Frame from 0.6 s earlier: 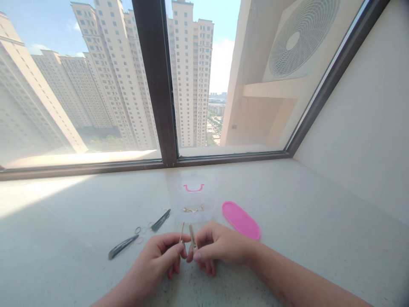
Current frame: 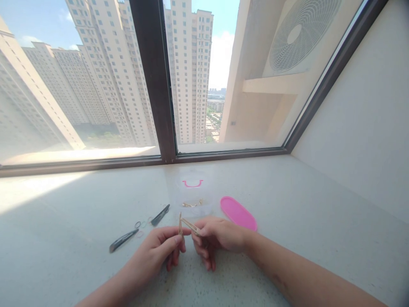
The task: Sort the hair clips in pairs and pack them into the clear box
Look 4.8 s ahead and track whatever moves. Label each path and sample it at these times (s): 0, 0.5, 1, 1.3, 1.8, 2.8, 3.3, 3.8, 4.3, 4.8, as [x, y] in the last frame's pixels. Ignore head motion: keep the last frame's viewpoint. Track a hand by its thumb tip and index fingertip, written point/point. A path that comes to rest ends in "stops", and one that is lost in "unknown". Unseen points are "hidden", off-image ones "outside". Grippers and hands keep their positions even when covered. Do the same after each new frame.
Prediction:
gold metal hair clip: [191, 227] [188, 235] [197, 220] [195, 224] [196, 239] [195, 236] stops
left hand: [186, 237]/[193, 240] [182, 237]/[184, 249] [180, 234]/[175, 251] [182, 231]/[178, 256] [182, 232]/[183, 252] [188, 244]/[190, 247] [183, 251]/[191, 247] [189, 248]/[187, 246] [191, 243]/[189, 243] [184, 238]/[189, 244]
right hand: [200, 238]/[199, 245] [191, 252]/[198, 252] [199, 238]/[208, 248] [196, 244]/[206, 245] [194, 260]/[189, 253] [197, 253]/[193, 251] [202, 253]/[194, 252] [200, 250]/[192, 247] [196, 250]/[192, 247] [192, 254]/[194, 249]

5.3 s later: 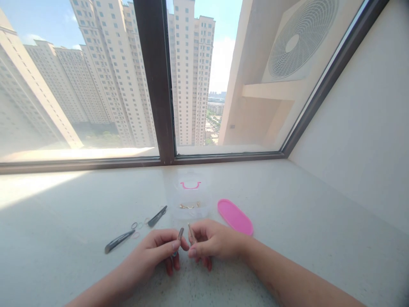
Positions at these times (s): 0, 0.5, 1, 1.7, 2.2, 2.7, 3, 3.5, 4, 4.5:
gold metal hair clip: [179, 239] [177, 237] [177, 232] [178, 230] [181, 234] [182, 236] [180, 238] [176, 230] [178, 239] [181, 240]
left hand: [186, 242]/[189, 254] [186, 250]/[178, 254] [184, 233]/[181, 244] [182, 233]/[178, 248] [184, 240]/[181, 248] [185, 246]/[182, 250] [186, 245]/[181, 252] [179, 237]/[176, 245] [176, 245]/[181, 244] [178, 247]/[182, 248]
right hand: [187, 259]/[196, 249] [189, 251]/[188, 252] [198, 247]/[186, 246] [190, 236]/[181, 248] [188, 241]/[185, 254] [191, 256]/[186, 251] [190, 254]/[184, 249] [187, 254]/[183, 250] [189, 248]/[183, 241] [186, 248]/[181, 229]

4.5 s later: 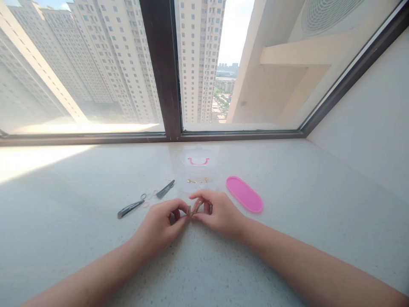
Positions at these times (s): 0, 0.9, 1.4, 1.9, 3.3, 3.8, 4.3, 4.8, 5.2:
left hand: [186, 216]/[189, 218] [191, 210]/[187, 212] stops
right hand: [194, 218]/[188, 201] [190, 222]/[194, 216] [193, 210]/[191, 210] [195, 210]/[197, 210] [197, 220]/[196, 216] stops

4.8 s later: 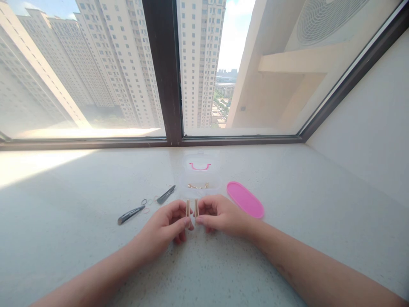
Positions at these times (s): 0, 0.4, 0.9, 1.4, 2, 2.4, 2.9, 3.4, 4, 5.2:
left hand: [194, 219]/[193, 220] [193, 218]/[193, 218] [193, 217]/[192, 213] [194, 219]/[193, 216] [194, 219]/[193, 217] [195, 220]/[191, 219] [196, 223]/[187, 220] [196, 223]/[186, 223] [197, 223]/[191, 220] [189, 219]/[195, 212]

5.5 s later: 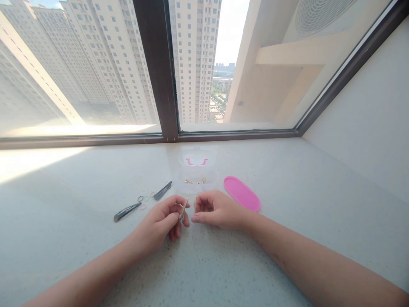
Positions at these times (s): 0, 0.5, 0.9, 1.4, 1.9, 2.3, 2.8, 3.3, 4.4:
gold metal hair clip: [183, 211] [181, 211] [181, 210] [180, 209] [184, 210] [186, 208] stops
right hand: [192, 225]/[200, 217] [192, 228]/[201, 217] [192, 227]/[201, 217] [191, 228]/[201, 217] [191, 228]/[201, 217] [193, 222]/[199, 218] [196, 220]/[192, 218] [201, 218]/[195, 216] [201, 219]/[194, 216]

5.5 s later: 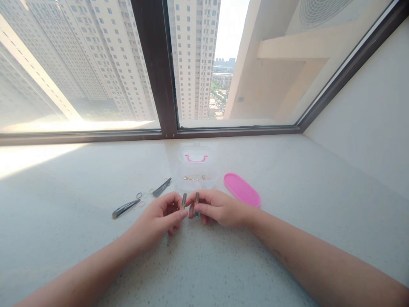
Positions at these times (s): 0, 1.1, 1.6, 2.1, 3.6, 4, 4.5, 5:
left hand: [190, 211]/[180, 215] [186, 213]/[191, 206] [185, 208]/[189, 210] [186, 213]/[186, 212] [191, 213]/[188, 214] [191, 214]/[189, 214] [190, 215]/[192, 214] [191, 216]/[192, 214]
right hand: [195, 209]/[185, 209] [196, 206]/[190, 208] [198, 211]/[190, 208] [200, 215]/[192, 208] [194, 217]/[191, 206] [194, 219]/[192, 211] [195, 216]/[192, 214] [192, 213]/[187, 214]

